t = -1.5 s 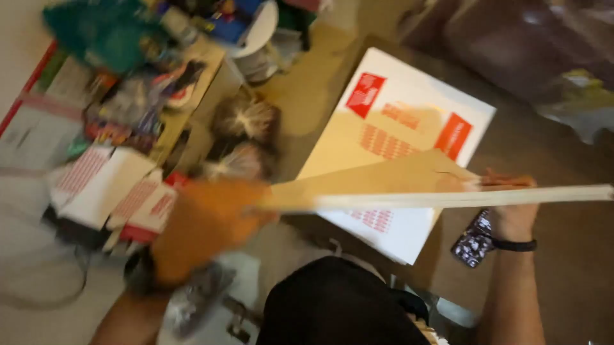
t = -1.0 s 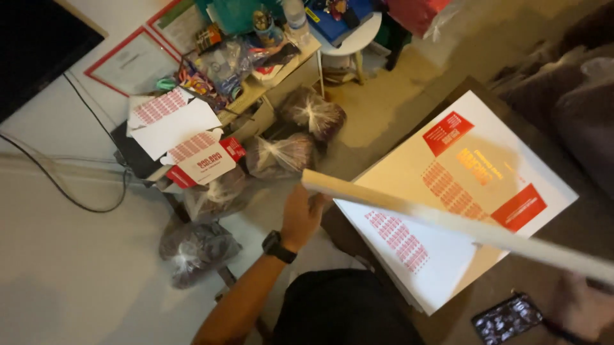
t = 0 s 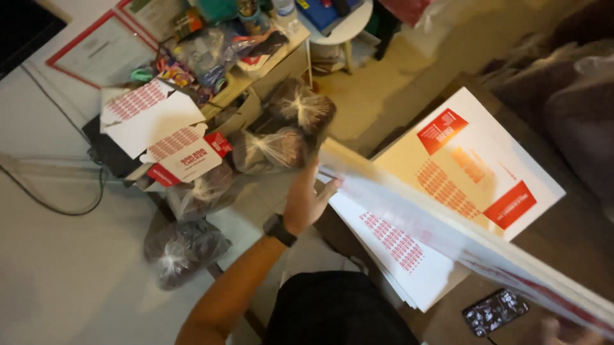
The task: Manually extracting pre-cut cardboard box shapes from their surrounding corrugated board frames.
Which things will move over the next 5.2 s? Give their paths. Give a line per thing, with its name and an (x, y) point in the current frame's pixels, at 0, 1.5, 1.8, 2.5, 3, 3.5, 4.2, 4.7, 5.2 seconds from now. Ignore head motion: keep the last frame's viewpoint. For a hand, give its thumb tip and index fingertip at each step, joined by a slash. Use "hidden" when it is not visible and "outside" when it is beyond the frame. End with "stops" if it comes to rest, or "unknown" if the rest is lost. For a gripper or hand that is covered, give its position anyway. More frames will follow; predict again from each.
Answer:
stack of white and red pre-cut cardboard sheets: (460, 233) (423, 200) (421, 203) (418, 204) (420, 208) (406, 216) (396, 210) stops
left hand: (338, 179)/(321, 153) (347, 195)/(334, 194) (349, 198)/(336, 197) (346, 203)/(334, 195) (346, 204)/(337, 195) (330, 233)/(318, 221) (330, 163)/(332, 142) (325, 264)/(382, 273) (333, 263)/(383, 270)

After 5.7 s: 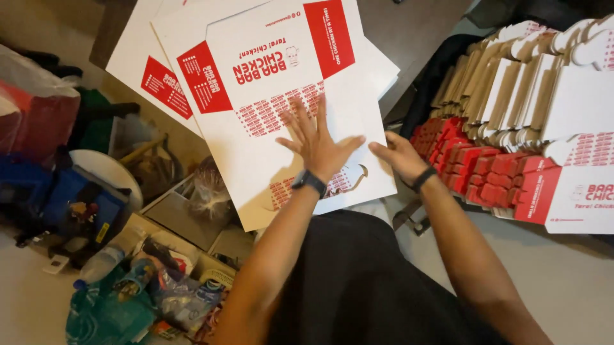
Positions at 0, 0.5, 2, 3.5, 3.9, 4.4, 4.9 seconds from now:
stack of white and red pre-cut cardboard sheets: (283, 113) (283, 112) (290, 109) (296, 101) (297, 101) (299, 106) (296, 102)
left hand: (357, 144)/(320, 100) (361, 140)/(308, 95) (344, 145)/(319, 101) (358, 58)/(284, 14) (354, 54)/(281, 12) (345, 12)/(267, 3) (343, 12)/(260, 4)
right hand: (367, 146)/(370, 141) (366, 148)/(374, 145) (379, 152)/(380, 146) (364, 55)/(374, 71) (359, 54)/(380, 67) outside/(366, 20) outside

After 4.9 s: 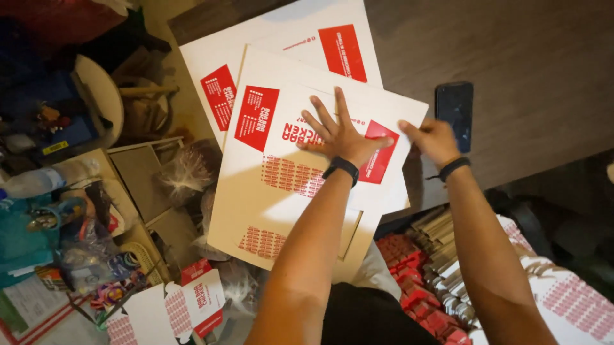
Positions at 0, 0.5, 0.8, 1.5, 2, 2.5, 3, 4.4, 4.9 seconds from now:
stack of white and red pre-cut cardboard sheets: (313, 171) (306, 169) (311, 180) (318, 184) (319, 174) (308, 182) stops
left hand: (393, 141)/(337, 91) (228, 180)/(211, 175) (239, 211)/(233, 217) (244, 217)/(238, 211) (251, 218)/(242, 214) (264, 254)/(267, 254) (264, 256)/(261, 248) (254, 255)/(244, 255) (248, 248)/(235, 234)
right hand: (406, 121)/(413, 129) (386, 168)/(392, 159) (300, 222)/(298, 222) (251, 226)/(263, 230) (252, 210)/(261, 216) (250, 255)/(268, 257) (241, 266)/(267, 252) (242, 255)/(261, 253) (233, 240)/(252, 260)

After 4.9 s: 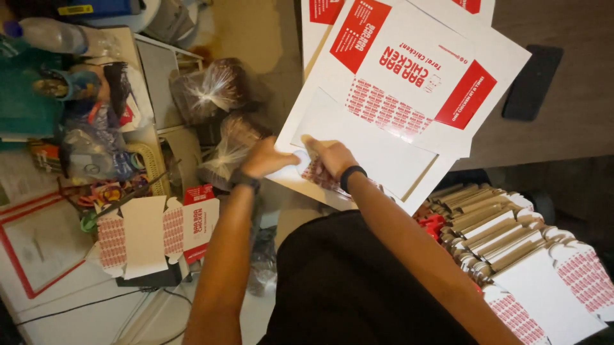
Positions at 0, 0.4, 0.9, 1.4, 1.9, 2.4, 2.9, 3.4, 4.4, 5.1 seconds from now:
stack of white and red pre-cut cardboard sheets: (393, 105) (397, 111) (391, 111) (384, 112) (364, 111) (430, 111) (398, 110) (400, 102) (405, 98) (406, 95)
left hand: (305, 163)/(285, 151) (305, 161)/(289, 151) (290, 114)/(312, 138) (324, 170)/(303, 148) (274, 137)/(270, 119) (305, 156)/(292, 150) (314, 138)/(297, 137) (336, 179)/(322, 181) (314, 146)/(296, 153) (322, 149)/(305, 146)
right hand: (302, 146)/(312, 173) (303, 147)/(316, 160) (358, 218)/(367, 194) (346, 219)/(346, 194) (394, 160)/(403, 156) (512, 117)/(510, 102) (411, 86)/(413, 77) (348, 184)/(344, 124) (316, 161)/(324, 163) (326, 153)/(329, 156)

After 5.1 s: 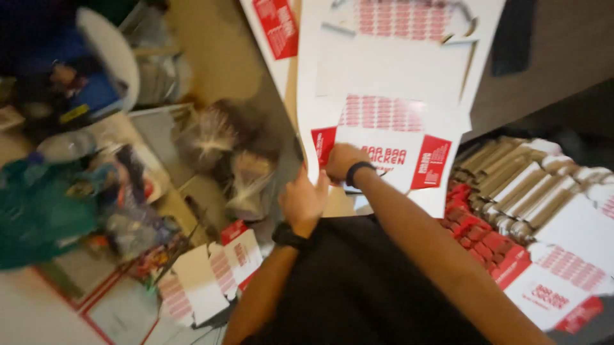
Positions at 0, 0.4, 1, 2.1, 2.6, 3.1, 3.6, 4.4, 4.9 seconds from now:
stack of white and red pre-cut cardboard sheets: (384, 99) (382, 106) (360, 110) (364, 115) (378, 110) (380, 109) (370, 113) (371, 109) (366, 113)
left hand: (323, 180)/(307, 178) (306, 179)/(290, 177) (401, 199)/(437, 142) (401, 166)/(420, 108) (405, 163)/(419, 106) (420, 166)/(425, 104) (400, 160)/(425, 107) (411, 132)/(421, 93) (365, 136)/(360, 107)
right hand: (328, 176)/(333, 175) (343, 165)/(346, 168) (421, 204)/(401, 216) (415, 150)/(414, 157) (451, 136)/(433, 162) (440, 141)/(431, 163) (426, 147)/(424, 145) (423, 149)/(431, 147) (422, 179)/(432, 161)

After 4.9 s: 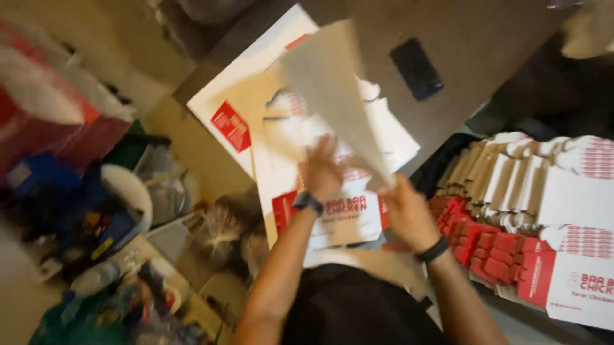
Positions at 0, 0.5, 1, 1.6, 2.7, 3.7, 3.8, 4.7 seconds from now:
stack of white and red pre-cut cardboard sheets: (324, 153) (340, 156) (337, 149) (343, 148) (340, 152) (341, 149) (345, 147) (337, 151)
left hand: (338, 173)/(325, 150) (282, 178)/(271, 185) (282, 155)/(273, 165) (285, 161)/(275, 166) (284, 162)/(273, 168) (291, 184)/(277, 187) (298, 185)/(283, 187) (289, 197)/(287, 199)
right hand: (381, 191)/(386, 173) (353, 163)/(356, 162) (291, 171)/(303, 188) (294, 172)/(302, 183) (297, 179)/(303, 190) (304, 204)/(311, 210) (306, 206)/(312, 205) (397, 182)/(398, 136)

